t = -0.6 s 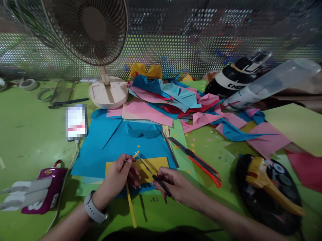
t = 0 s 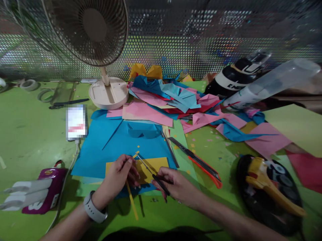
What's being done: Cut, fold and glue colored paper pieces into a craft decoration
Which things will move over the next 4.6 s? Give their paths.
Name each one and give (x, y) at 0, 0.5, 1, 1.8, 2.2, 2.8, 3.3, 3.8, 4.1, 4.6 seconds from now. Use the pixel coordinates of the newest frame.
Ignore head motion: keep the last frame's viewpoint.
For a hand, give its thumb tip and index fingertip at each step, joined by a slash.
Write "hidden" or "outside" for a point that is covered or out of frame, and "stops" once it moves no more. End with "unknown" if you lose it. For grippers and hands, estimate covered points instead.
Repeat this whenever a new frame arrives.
black-handled scissors: (153, 177) (154, 178) (153, 178) (154, 176) (154, 178) (154, 178) (154, 178) (156, 169) (160, 162) (154, 177)
thin yellow paper strip: (128, 185) (127, 187) (124, 189) (125, 187) (126, 189) (126, 189) (125, 188) (143, 167) (146, 172) (139, 172)
left hand: (137, 158)/(134, 165) (136, 158)/(134, 163) (135, 157)/(135, 163) (135, 157)/(133, 163) (137, 158)/(137, 164) (138, 158)/(137, 165) (138, 157)/(138, 165) (144, 166)/(146, 170) (147, 173)/(144, 175) (139, 164)/(135, 167)
right hand: (150, 184)/(161, 185) (149, 187)/(162, 187) (150, 189)/(161, 186) (151, 185)/(162, 185) (150, 187)/(161, 187) (150, 188)/(162, 187) (150, 187)/(160, 186) (154, 182)/(156, 159) (154, 177)/(156, 153) (153, 194)/(149, 173)

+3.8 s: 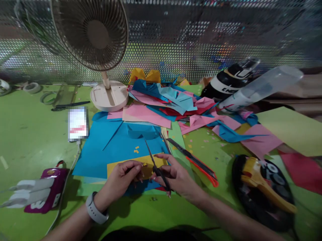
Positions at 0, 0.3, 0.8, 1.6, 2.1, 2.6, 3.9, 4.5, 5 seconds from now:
black-handled scissors: (155, 168) (159, 162) (153, 175) (154, 182) (156, 185) stops
thin yellow paper strip: (142, 166) (146, 171) (139, 171) (138, 167) (139, 169) (139, 169) (137, 170) stops
left hand: (143, 165)/(145, 170) (146, 172)/(144, 173) (139, 163)/(135, 167) (138, 170)/(140, 165) (139, 171)/(140, 169) (139, 170)/(140, 167) (138, 171)/(138, 173) (140, 173)/(139, 177) (140, 173)/(139, 177)
right hand: (153, 180)/(155, 159) (154, 176)/(155, 153) (153, 191)/(149, 172) (152, 200)/(154, 189) (149, 204)/(155, 191) stops

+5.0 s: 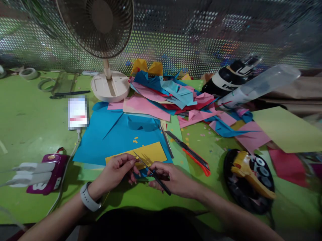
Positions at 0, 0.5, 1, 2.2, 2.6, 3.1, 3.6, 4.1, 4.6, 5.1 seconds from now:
left hand: (139, 160)/(137, 165) (138, 159)/(137, 163) (135, 155)/(135, 154) (138, 158)/(137, 156) (138, 158)/(136, 161) (136, 157)/(135, 158) (138, 159)/(138, 160) stops

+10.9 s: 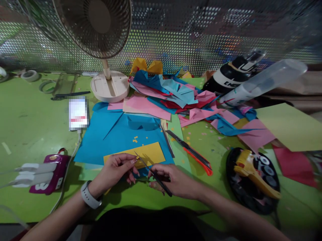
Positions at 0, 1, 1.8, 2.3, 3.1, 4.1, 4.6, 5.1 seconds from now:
right hand: (148, 189)/(151, 182) (148, 190)/(150, 178) (148, 191)/(152, 184) (148, 190)/(152, 183) (148, 190)/(151, 181) (154, 191)/(157, 183) (154, 194)/(156, 184) (152, 192)/(153, 182)

